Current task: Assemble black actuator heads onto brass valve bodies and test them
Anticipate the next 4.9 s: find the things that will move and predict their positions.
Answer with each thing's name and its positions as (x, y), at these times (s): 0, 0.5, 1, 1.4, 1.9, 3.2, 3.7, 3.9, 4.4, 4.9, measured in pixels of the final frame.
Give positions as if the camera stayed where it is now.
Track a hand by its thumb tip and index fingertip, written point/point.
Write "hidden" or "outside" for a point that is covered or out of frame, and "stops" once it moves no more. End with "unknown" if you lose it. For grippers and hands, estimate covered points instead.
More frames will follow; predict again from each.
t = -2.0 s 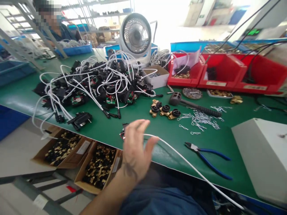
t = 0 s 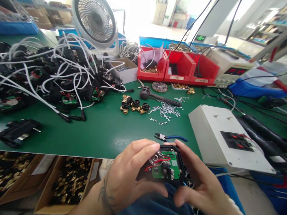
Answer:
black actuator head with white cable: (165, 163) (146, 142) (144, 140) (146, 139) (138, 138) (152, 158) (154, 158) (155, 160) (157, 163) (138, 143)
brass valve body with black collar: (125, 107) (127, 104) (131, 128) (174, 162) (179, 173) (166, 180) (167, 180) (167, 181) (163, 179) (159, 177)
left hand: (171, 191)/(163, 146) (128, 114)/(131, 102) (143, 128)/(135, 122) (154, 142)/(145, 127) (145, 144)/(139, 124) (159, 180)/(151, 140) (161, 177)/(153, 140) (162, 179)/(142, 133) (167, 181)/(140, 134) (127, 140)/(135, 123)
right hand: (175, 190)/(180, 141) (149, 146)/(153, 132) (149, 158)/(161, 137) (173, 175)/(171, 148) (178, 188)/(179, 157) (169, 184)/(154, 159) (168, 184)/(154, 158) (168, 184)/(153, 158) (168, 185)/(152, 160) (169, 192)/(156, 162)

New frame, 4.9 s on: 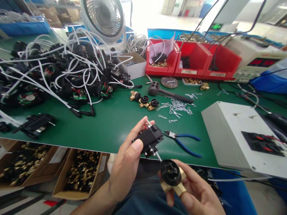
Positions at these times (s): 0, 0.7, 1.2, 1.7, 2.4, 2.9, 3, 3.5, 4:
black actuator head with white cable: (148, 140) (165, 147) (171, 135) (183, 149) (156, 133) (159, 135) (159, 135) (162, 137) (162, 138)
brass valve body with black collar: (172, 177) (171, 174) (174, 159) (196, 182) (161, 149) (163, 153) (163, 153) (167, 153) (168, 154)
small metal R-clip: (162, 116) (162, 116) (162, 116) (162, 116) (161, 117) (160, 123) (160, 123) (162, 138) (162, 140)
left hand: (138, 137)/(146, 119) (163, 155)/(165, 122) (174, 163)/(163, 124) (187, 179)/(176, 138) (160, 153)/(153, 127) (163, 157)/(154, 125) (163, 158)/(155, 125) (168, 155)/(159, 126) (170, 158)/(160, 127)
right hand: (184, 194)/(167, 161) (178, 179)/(163, 156) (183, 155)/(168, 144) (212, 139)/(184, 135) (163, 117)/(162, 118) (165, 123)/(161, 123) (166, 121)/(163, 121) (168, 136)/(166, 135) (169, 136)/(166, 137)

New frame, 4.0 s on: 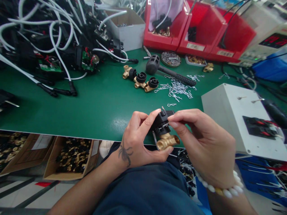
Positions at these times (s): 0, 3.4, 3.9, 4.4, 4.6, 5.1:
blue-handled cutting pliers: hidden (242, 136) (211, 132) (200, 131) (197, 131) (193, 129)
right hand: (172, 120)/(169, 121) (230, 125)/(229, 118) (216, 131)/(208, 124) unknown

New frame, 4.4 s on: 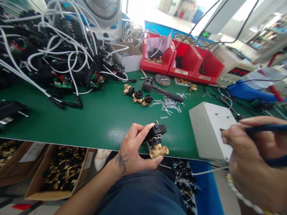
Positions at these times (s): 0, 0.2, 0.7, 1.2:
blue-handled cutting pliers: (185, 141) (183, 141) (179, 139) (176, 137)

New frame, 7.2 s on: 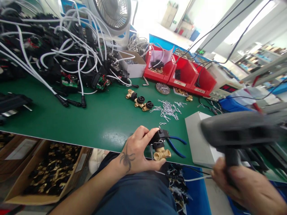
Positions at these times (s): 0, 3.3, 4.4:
black rubber mallet: (233, 149) hidden (156, 95)

